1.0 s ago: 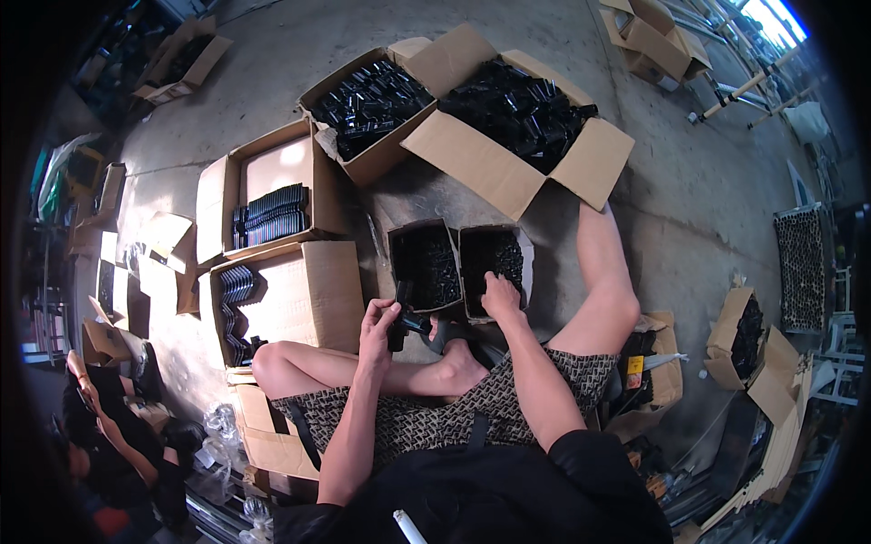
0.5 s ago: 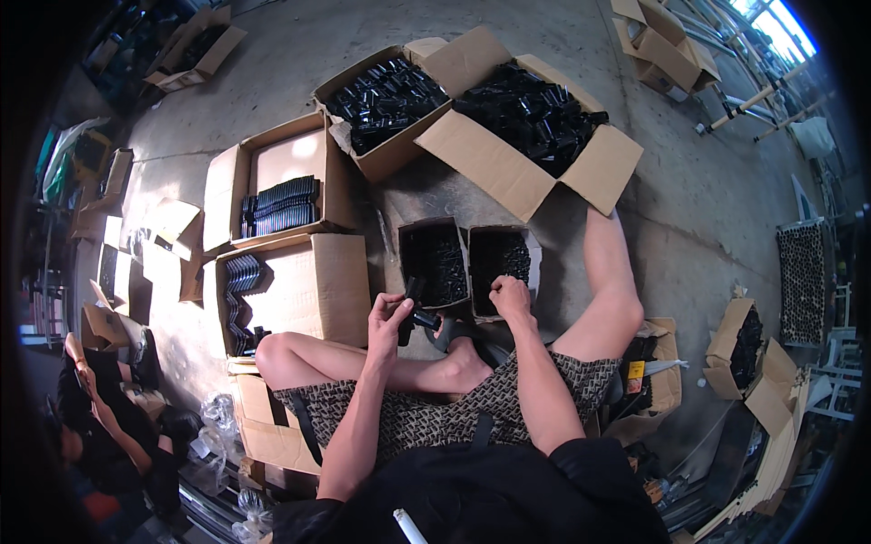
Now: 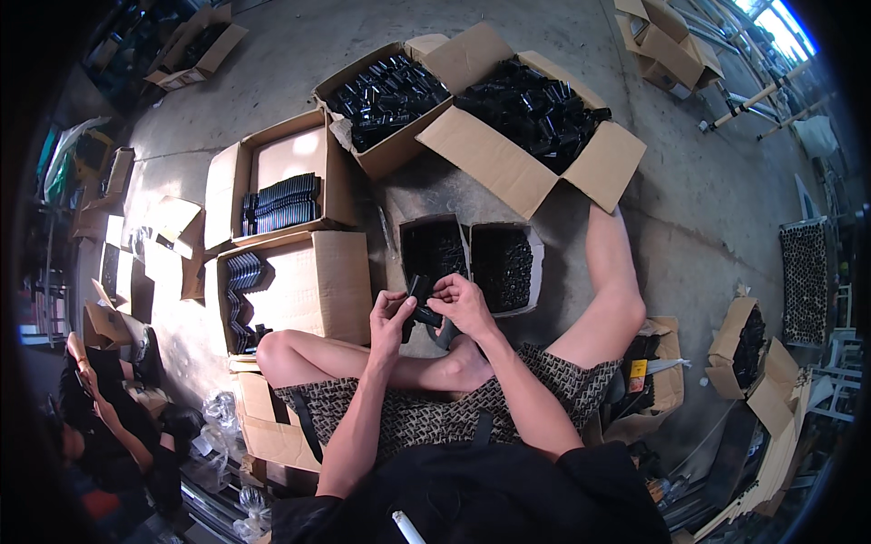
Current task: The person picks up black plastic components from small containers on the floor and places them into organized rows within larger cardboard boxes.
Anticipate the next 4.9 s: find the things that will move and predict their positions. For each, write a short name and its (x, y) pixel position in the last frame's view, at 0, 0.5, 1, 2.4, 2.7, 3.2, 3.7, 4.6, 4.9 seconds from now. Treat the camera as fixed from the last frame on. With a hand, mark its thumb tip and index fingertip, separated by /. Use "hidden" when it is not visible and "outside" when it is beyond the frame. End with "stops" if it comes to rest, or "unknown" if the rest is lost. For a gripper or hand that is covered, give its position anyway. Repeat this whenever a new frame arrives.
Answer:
black plastic angled bracket: (419, 303) (417, 301) (420, 301) (421, 301) (438, 304) (569, 166) stops
left hand: (411, 301)/(406, 298) (410, 299)/(404, 297) (413, 299)/(406, 295) (412, 300)/(406, 297) (431, 313)/(423, 303) (436, 320)/(429, 306) (416, 317)/(411, 306) (260, 264)/(254, 267) (267, 278)/(260, 276)
right hand: (431, 299)/(434, 288) (424, 301)/(425, 297) (424, 292)/(427, 298) (424, 293)/(429, 301) (428, 305)/(429, 304) (558, 176)/(568, 157) (556, 181)/(556, 155) (518, 240)/(520, 226) (477, 276)/(478, 264)

